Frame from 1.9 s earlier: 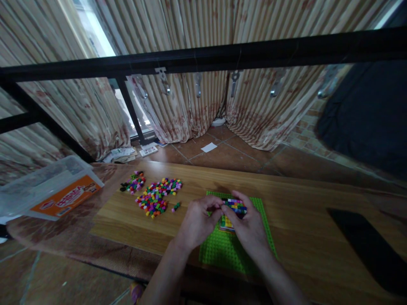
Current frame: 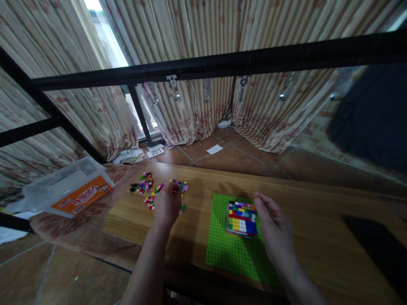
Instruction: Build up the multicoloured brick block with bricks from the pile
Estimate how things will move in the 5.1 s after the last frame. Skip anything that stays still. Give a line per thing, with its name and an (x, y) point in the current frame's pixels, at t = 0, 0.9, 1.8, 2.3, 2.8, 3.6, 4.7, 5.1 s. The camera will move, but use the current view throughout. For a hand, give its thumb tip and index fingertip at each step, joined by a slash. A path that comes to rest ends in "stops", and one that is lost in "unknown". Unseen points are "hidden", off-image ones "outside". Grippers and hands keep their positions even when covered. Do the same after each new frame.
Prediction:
dark green brick: (184, 208) (184, 208) (184, 208) (184, 208) (184, 208) (184, 208) (223, 210) hidden
left hand: (180, 192)/(181, 192) (232, 215)/(239, 217) (229, 214)/(232, 206) (234, 213)/(230, 204) (221, 207)/(222, 201) (182, 213)/(184, 207) (227, 212)/(225, 209) (236, 221)/(236, 221)
right hand: (256, 199)/(254, 195) (253, 201)/(249, 198) (235, 212)/(238, 198) (234, 211)/(237, 200) (252, 203)/(250, 197) (250, 203)/(250, 201) (243, 216)/(238, 209) (238, 223)/(228, 213)

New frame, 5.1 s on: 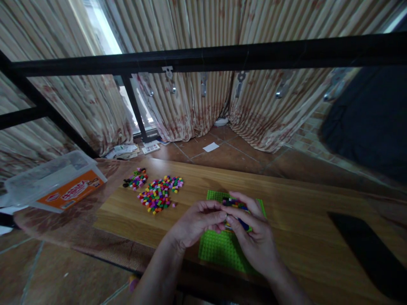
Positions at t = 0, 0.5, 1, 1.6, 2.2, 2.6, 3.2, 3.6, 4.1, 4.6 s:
left hand: (229, 216)/(229, 217) (214, 200)/(211, 200) (217, 201)/(214, 201) (220, 204)/(216, 203) (220, 205)/(219, 202) (227, 211)/(226, 202) (219, 201)/(218, 198) (223, 209)/(222, 207) (224, 211)/(223, 208) (221, 210)/(221, 208)
right hand: (230, 218)/(221, 209) (238, 211)/(234, 208) (232, 212)/(232, 212) (231, 210)/(236, 195) (239, 206)/(241, 195) (239, 212)/(232, 205) (242, 212)/(238, 211) (236, 214)/(233, 215) (234, 211)/(235, 205) (238, 209)/(237, 203)

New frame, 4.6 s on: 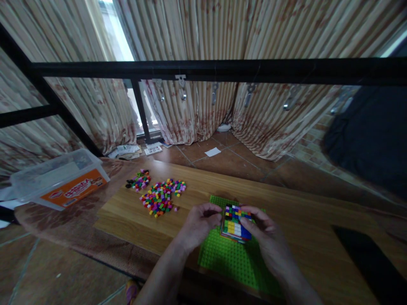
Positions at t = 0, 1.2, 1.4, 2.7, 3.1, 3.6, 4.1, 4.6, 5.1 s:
small pink brick: (176, 208) (213, 214) (225, 216) (251, 220) (241, 219) (239, 220) hidden hidden hidden
left hand: (225, 217)/(224, 215) (202, 208)/(203, 210) (228, 219)/(224, 205) (210, 205)/(209, 202) (220, 216)/(220, 212) (224, 221)/(227, 219) (205, 210)/(209, 210) (150, 196)/(149, 191) (145, 203)/(149, 198)
right hand: (242, 217)/(241, 211) (252, 211)/(249, 210) (248, 220)/(239, 212) (252, 222)/(247, 220) (243, 222)/(238, 224) (241, 220)/(240, 224) (242, 226)/(243, 216) (237, 232)/(242, 204) (239, 230)/(242, 206)

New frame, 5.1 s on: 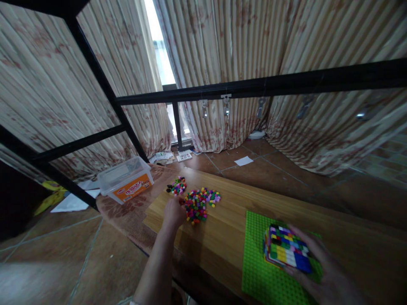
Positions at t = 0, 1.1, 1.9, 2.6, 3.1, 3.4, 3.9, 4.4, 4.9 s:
light pink brick: hidden (248, 222) (310, 241) (295, 244) (293, 244) (292, 246) hidden hidden hidden
left hand: (183, 207)/(185, 203) (251, 222)/(245, 215) (266, 226)/(259, 225) (275, 236)/(273, 237) (274, 235)/(271, 237) (275, 236)/(272, 238) (275, 239)/(271, 238) (260, 231)/(261, 231) (202, 207)/(204, 203)
right hand: (288, 259)/(290, 229) (310, 254)/(304, 240) (317, 247)/(309, 242) (304, 253)/(296, 248) (301, 250)/(294, 246) (298, 247)/(297, 236) (297, 244)/(298, 234) (301, 245)/(299, 233) (314, 242)/(309, 236)

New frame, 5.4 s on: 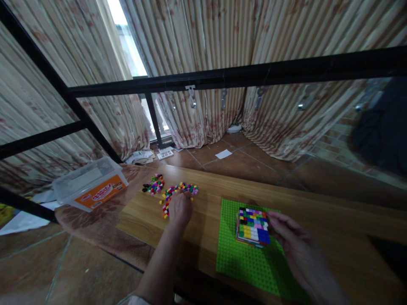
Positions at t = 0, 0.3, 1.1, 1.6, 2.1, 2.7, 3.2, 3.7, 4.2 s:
small yellow brick: hidden (199, 196) (258, 227) (262, 225) (259, 224) hidden hidden hidden hidden
left hand: (187, 202)/(193, 198) (198, 198)/(201, 197) (257, 231)/(259, 224) (235, 213)/(235, 211) (238, 218)/(241, 217) (229, 214)/(232, 210) (205, 211)/(211, 211) (203, 211)/(207, 215) (195, 202)/(200, 203)
right hand: (271, 219)/(268, 216) (276, 215)/(275, 212) (263, 230)/(258, 228) (263, 225)/(261, 228) (262, 224)/(262, 212) (268, 220)/(269, 211) (275, 217)/(271, 215) (271, 218)/(266, 217) (271, 218)/(265, 217)

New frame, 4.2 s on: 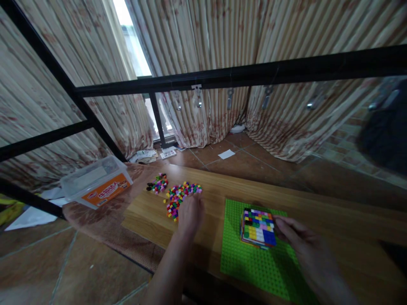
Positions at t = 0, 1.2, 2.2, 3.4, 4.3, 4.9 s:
small purple brick: hidden (233, 210) (282, 231) (274, 228) (276, 225) (271, 225)
left hand: (199, 202)/(204, 202) (231, 212)/(230, 211) (250, 217)/(246, 222) (245, 220)/(245, 224) stops
right hand: (277, 220)/(270, 219) (293, 222)/(289, 218) (285, 234)/(282, 238) (276, 232)/(271, 228) (279, 224)/(275, 226) (270, 224)/(270, 223)

